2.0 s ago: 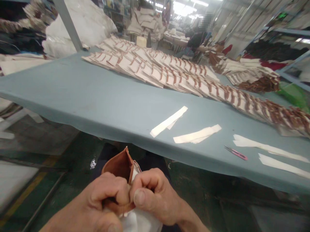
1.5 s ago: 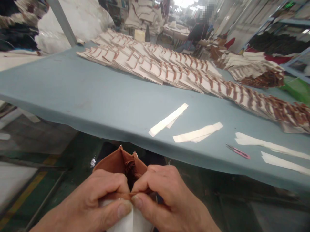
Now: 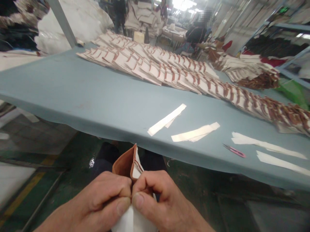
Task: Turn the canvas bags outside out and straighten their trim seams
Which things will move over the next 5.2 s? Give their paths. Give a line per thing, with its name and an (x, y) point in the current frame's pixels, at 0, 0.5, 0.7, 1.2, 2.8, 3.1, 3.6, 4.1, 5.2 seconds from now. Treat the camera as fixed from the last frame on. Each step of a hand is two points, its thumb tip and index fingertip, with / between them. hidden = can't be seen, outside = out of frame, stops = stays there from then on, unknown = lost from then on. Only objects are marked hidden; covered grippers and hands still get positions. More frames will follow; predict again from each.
cream canvas bag with brown trim: (133, 192) (132, 195) (130, 196) (135, 199) (116, 197) (124, 213) (118, 200) (118, 204) (123, 206)
left hand: (126, 195)/(116, 214) (126, 207)/(124, 222) (129, 194)/(125, 212) (140, 210)/(111, 199) (87, 182)/(91, 185) (109, 180)/(120, 195) (120, 186)/(121, 204) unknown
right hand: (129, 202)/(138, 209) (138, 196)/(147, 206) (129, 191)/(144, 201) (134, 183)/(143, 190) (142, 196)/(154, 195) (154, 189)/(162, 189) (131, 196)/(140, 188) (128, 183)/(136, 189) (128, 179)/(135, 187)

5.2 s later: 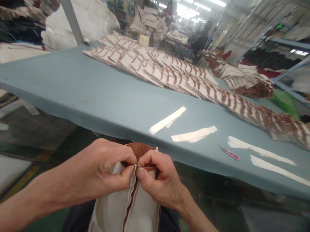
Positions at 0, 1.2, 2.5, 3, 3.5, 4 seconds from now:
cream canvas bag with brown trim: (129, 192) (125, 197) (127, 193) (131, 194) (132, 195) (134, 191)
left hand: (124, 165)/(125, 176) (125, 174)/(120, 183) (132, 173)/(119, 188) (136, 183)/(124, 189) (136, 179)/(123, 186) (133, 170)/(124, 178)
right hand: (134, 169)/(140, 177) (135, 178)/(142, 183) (140, 169)/(140, 188) (152, 171)/(148, 185) (148, 176)/(151, 182) (150, 168)/(151, 176)

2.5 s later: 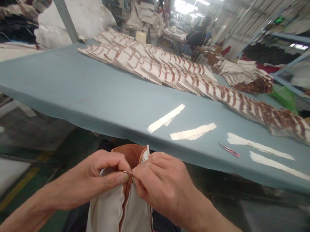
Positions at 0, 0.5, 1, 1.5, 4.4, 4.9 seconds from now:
cream canvas bag with brown trim: (123, 193) (127, 194) (129, 196) (131, 191) (115, 188) (113, 193)
left hand: (129, 173)/(116, 189) (133, 183)/(121, 190) (133, 179)/(120, 186) (130, 170)/(121, 178) unknown
right hand: (136, 169)/(137, 188) (149, 171)/(145, 185) (145, 176)/(148, 182) (147, 167)/(149, 175) (129, 190)/(131, 196) (129, 190)/(129, 197)

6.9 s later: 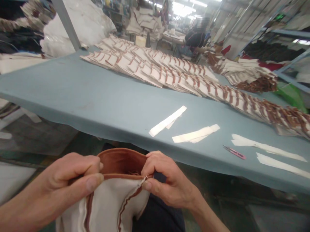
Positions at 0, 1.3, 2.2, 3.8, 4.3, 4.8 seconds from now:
cream canvas bag with brown trim: (112, 192) (139, 196) (135, 199) (128, 189) (139, 193) (147, 189)
right hand: (140, 188)/(147, 188) (129, 188)/(143, 185) (129, 194)/(143, 193) (135, 184)/(144, 186) (142, 180)/(152, 182) (141, 182)/(156, 180)

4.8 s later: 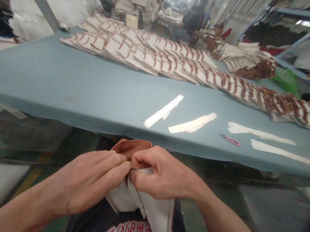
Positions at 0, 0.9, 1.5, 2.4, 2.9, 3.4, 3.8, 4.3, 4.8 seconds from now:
cream canvas bag with brown trim: (138, 186) (133, 183) (132, 186) (135, 186) (128, 180) (119, 183) (129, 178) stops
left hand: (113, 172)/(130, 178) (122, 170)/(114, 189) (124, 169)/(119, 176) (130, 175)/(109, 189) (110, 160)/(94, 178) unknown
right hand: (132, 179)/(148, 176) (140, 184)/(143, 190) (139, 176)/(135, 185) (134, 180)/(142, 179) (145, 173)/(152, 171) (128, 184)/(137, 181) (122, 178)/(134, 177) (129, 176)/(141, 175) (135, 169)/(138, 172)

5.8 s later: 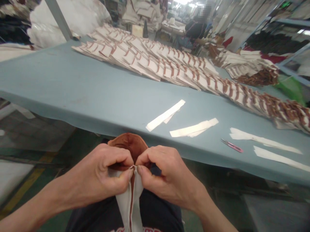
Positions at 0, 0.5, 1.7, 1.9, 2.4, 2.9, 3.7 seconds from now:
cream canvas bag with brown trim: (129, 180) (131, 184) (128, 187) (128, 188) (126, 190) (124, 196) (129, 192)
right hand: (143, 166)/(140, 176) (141, 171)/(141, 176) (137, 176)/(135, 183) (136, 177)/(134, 184) (130, 178)/(139, 182) (127, 186)/(140, 188) (137, 177)/(140, 183)

